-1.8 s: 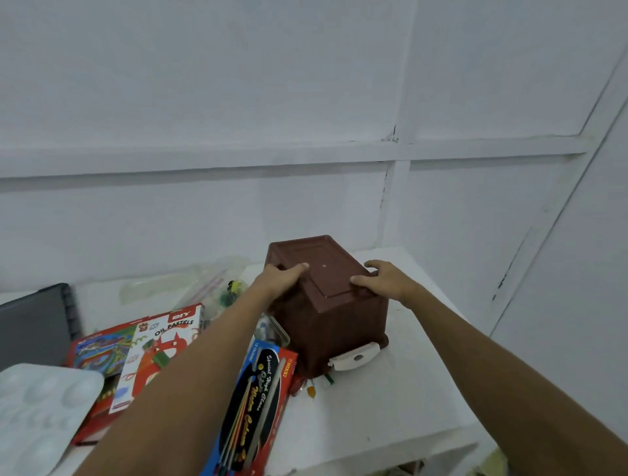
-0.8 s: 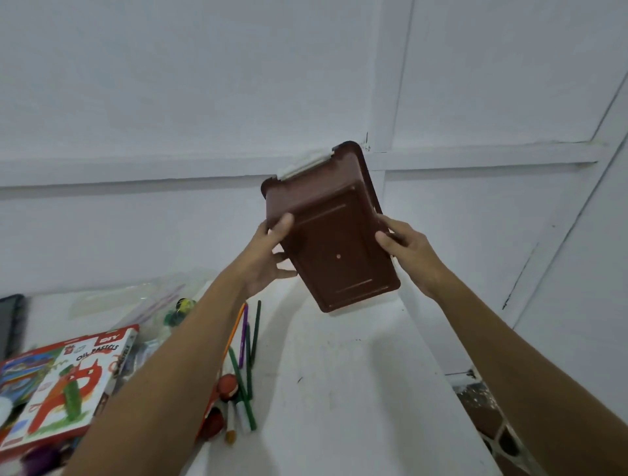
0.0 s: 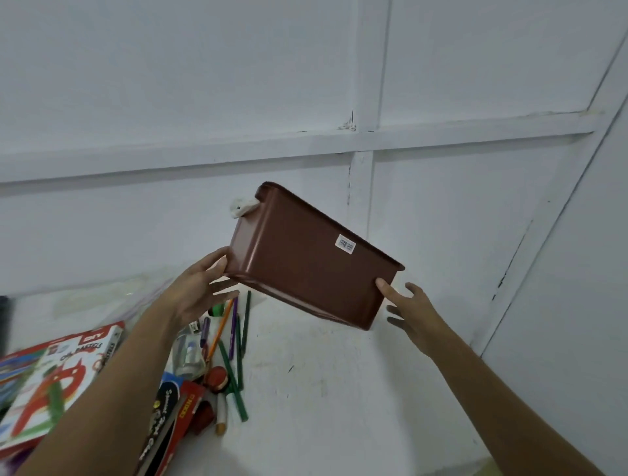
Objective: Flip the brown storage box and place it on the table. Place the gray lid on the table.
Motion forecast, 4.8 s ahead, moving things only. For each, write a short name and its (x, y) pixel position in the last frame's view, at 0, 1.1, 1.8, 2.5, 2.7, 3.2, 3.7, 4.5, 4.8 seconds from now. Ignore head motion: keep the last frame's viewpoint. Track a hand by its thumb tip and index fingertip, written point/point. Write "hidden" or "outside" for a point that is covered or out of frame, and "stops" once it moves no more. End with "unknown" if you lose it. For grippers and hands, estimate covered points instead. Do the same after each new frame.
brown storage box: (312, 257) (331, 282) (327, 273) stops
gray lid: outside outside outside outside outside outside (72, 220) (383, 397) (373, 412)
left hand: (230, 260)/(239, 254) (294, 332)/(280, 307) (205, 318)/(192, 304) outside outside outside outside (303, 392)/(269, 339) (305, 412)/(287, 389)
right hand: (378, 282)/(395, 281) (379, 311)/(388, 289) (250, 326)/(268, 320) outside outside outside (130, 195)/(137, 191) (482, 425)/(480, 391) (451, 423)/(458, 394)

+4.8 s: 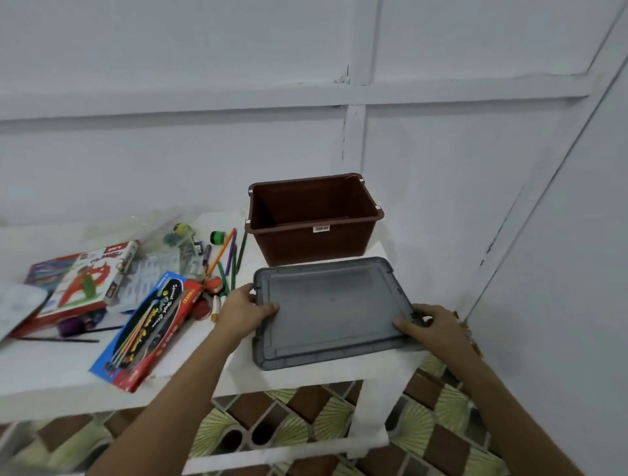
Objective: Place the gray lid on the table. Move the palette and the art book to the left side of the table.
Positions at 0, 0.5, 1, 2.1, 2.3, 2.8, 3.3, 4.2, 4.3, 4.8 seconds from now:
white paint palette: (15, 306) (15, 306) (15, 306) (6, 321) outside outside outside outside stops
red colored-pencil pack (art book): (51, 275) (51, 275) (51, 275) (51, 275) (40, 291) (16, 253) outside outside outside outside
left hand: (279, 305)/(267, 290) (283, 305)/(262, 289) (222, 267)/(211, 255) outside outside outside outside outside outside (17, 267)/(14, 266)
right hand: (395, 322)/(407, 307) (386, 319)/(406, 302) (274, 283)/(285, 259) (43, 264)/(55, 246) (42, 268)/(61, 255) (48, 214)/(57, 214) (40, 210)/(45, 213) outside outside (81, 247)/(93, 240)

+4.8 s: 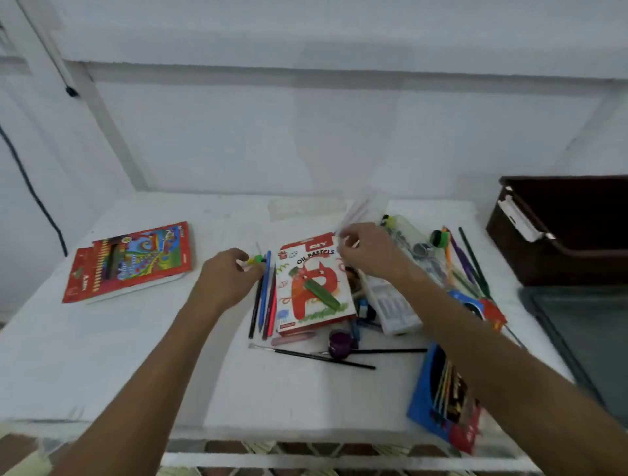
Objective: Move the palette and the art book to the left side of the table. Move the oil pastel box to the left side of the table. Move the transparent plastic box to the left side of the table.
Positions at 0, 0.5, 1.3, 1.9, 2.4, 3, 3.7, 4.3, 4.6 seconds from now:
oil pastel box: (312, 283) (311, 283) (307, 273) (141, 252) (91, 248) (111, 251) (119, 247) stops
ribbed translucent plastic tray: (392, 299) (392, 299) (385, 259) (210, 219) (155, 248) (174, 240) stops
narrow clear plastic tray: (306, 207) (306, 207) (306, 207) (306, 207) (306, 207) (306, 207) (306, 207) (310, 210) (277, 192)
clear greenish plastic box lid: (412, 240) (412, 240) (412, 240) (412, 240) (412, 240) (412, 240) (412, 240) (409, 232) (393, 197)
left hand: (265, 261)/(245, 256) (318, 286)/(283, 306) (299, 275)/(287, 283) (105, 273)/(101, 265) (74, 265)/(73, 264) (122, 257)/(125, 280) (301, 211)/(293, 203) (288, 218)/(289, 220) (262, 199)/(264, 198)
right hand: (340, 246)/(340, 236) (399, 306)/(409, 295) (374, 294)/(375, 284) (231, 252)/(230, 248) (177, 253)/(165, 251) (207, 249)/(196, 243) (393, 229)/(396, 217) (402, 255)/(426, 222) (390, 228)/(406, 205)

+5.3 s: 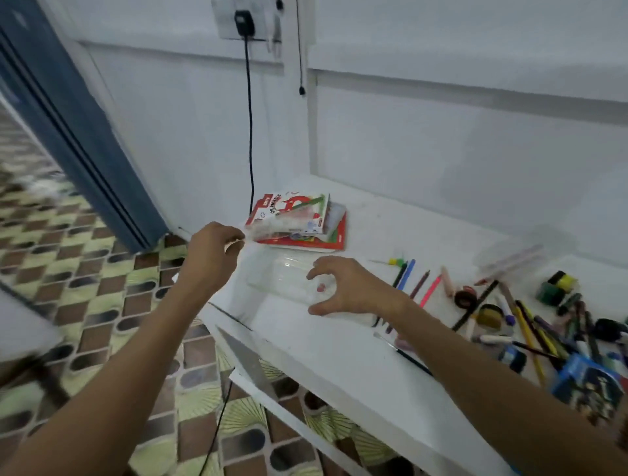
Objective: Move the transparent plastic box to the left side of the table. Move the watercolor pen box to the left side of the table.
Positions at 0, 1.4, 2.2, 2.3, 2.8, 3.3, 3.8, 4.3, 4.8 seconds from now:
narrow clear plastic tray: (280, 226) (274, 267) (274, 267) (274, 267) (274, 267) (274, 267) (274, 267) hidden hidden
clear greenish plastic box lid: (289, 278) (302, 287) stops
blue and red watercolor pen box: (589, 393) (589, 393) (609, 443) (599, 439) (580, 382) (537, 366) (460, 307) (307, 275) (306, 268)
left hand: (238, 239)/(240, 234) (326, 267)/(324, 247) (538, 360)/(525, 341) (529, 351)/(513, 327) (469, 310)/(451, 289) (386, 306)/(371, 285) (373, 290)/(361, 275) (242, 271)/(240, 263) (255, 263)/(256, 252)
right hand: (311, 310)/(308, 278) (404, 273)/(393, 266) (617, 412)/outside (607, 411)/outside (595, 352)/(597, 340) (485, 329)/(528, 304) (435, 290)/(457, 263) (284, 282)/(288, 247) (284, 281)/(284, 248)

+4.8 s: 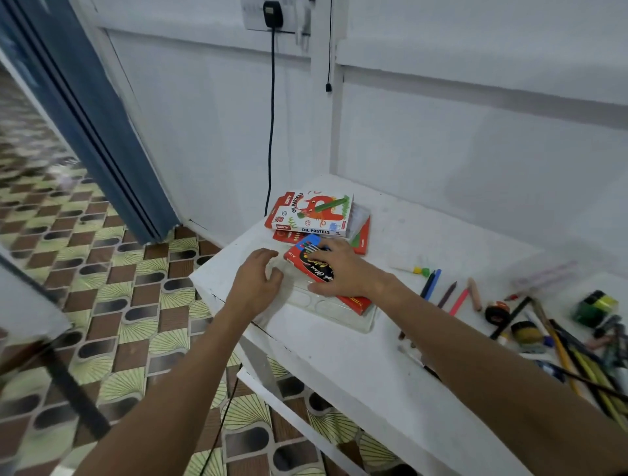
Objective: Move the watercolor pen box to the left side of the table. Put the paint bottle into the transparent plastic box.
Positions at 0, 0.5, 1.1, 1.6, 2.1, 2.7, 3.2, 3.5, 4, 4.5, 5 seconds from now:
blue and red watercolor pen box: (329, 273) (344, 266) stops
transparent plastic box: (545, 278) (545, 278) (545, 278) (554, 273) (594, 289) (544, 474) (525, 466) (524, 447) (530, 427) (537, 431) (537, 431)
purple paint bottle: (504, 401) (504, 401) (504, 401) (504, 401) (504, 401) (504, 401) (504, 401) (504, 401) (504, 401) (503, 363) (500, 334)
blue paint bottle: (546, 378) (546, 378) (546, 378) (546, 378) (546, 378) (546, 378) (546, 378) (546, 378) (546, 378) (545, 381) (560, 365)
left hand: (278, 266)/(278, 254) (309, 248)/(308, 241) (544, 276)/(528, 244) (564, 282)/(540, 240) (545, 238)/(541, 265) outside/(497, 393) (457, 460)/(443, 377) (460, 437)/(452, 365) (477, 385)/(456, 326) (510, 372)/(515, 346) (500, 342)/(504, 323)
right hand: (307, 286)/(307, 251) (356, 273)/(354, 256) (569, 291)/(576, 276) (568, 290)/(574, 265) outside outside outside outside outside (548, 382)/(553, 356) (548, 373)/(546, 349)

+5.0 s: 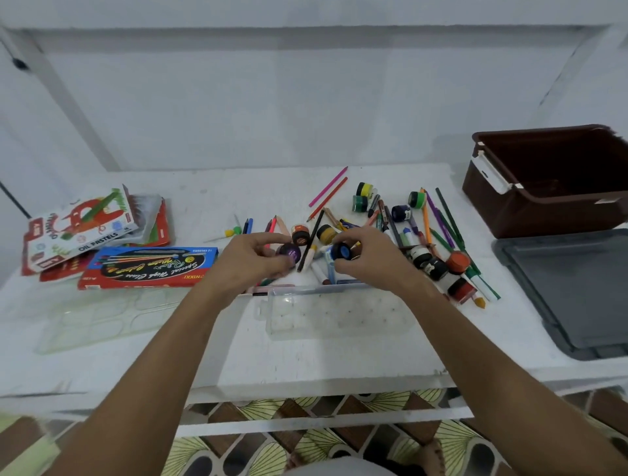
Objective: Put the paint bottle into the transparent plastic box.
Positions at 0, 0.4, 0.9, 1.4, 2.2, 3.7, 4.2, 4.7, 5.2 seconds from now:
purple paint bottle: (289, 254) (278, 271) (278, 296) stops
blue paint bottle: (341, 252) (307, 290) (304, 294) stops
orange paint bottle: (301, 236) (301, 236) (301, 236) (301, 236) (301, 236) (275, 306) (281, 316) (279, 320) hidden
yellow paint bottle: (327, 235) (327, 235) (327, 235) (327, 235) (327, 235) (303, 308) (304, 316) stops
left hand: (294, 260)/(294, 242) (286, 277)/(280, 260) (288, 304)/(283, 287) (282, 310)/(284, 296) (282, 296)/(285, 285) (290, 314)/(285, 288) (287, 323)/(289, 291) (288, 316)/(280, 301) (299, 298)/(303, 282)
right hand: (334, 263)/(329, 246) (301, 302)/(299, 278) (302, 303)/(298, 281) (305, 304)/(297, 278) (303, 307)/(301, 278) (299, 321)/(293, 295) (300, 327)/(295, 301) (301, 322)/(299, 305) (318, 306)/(324, 288)

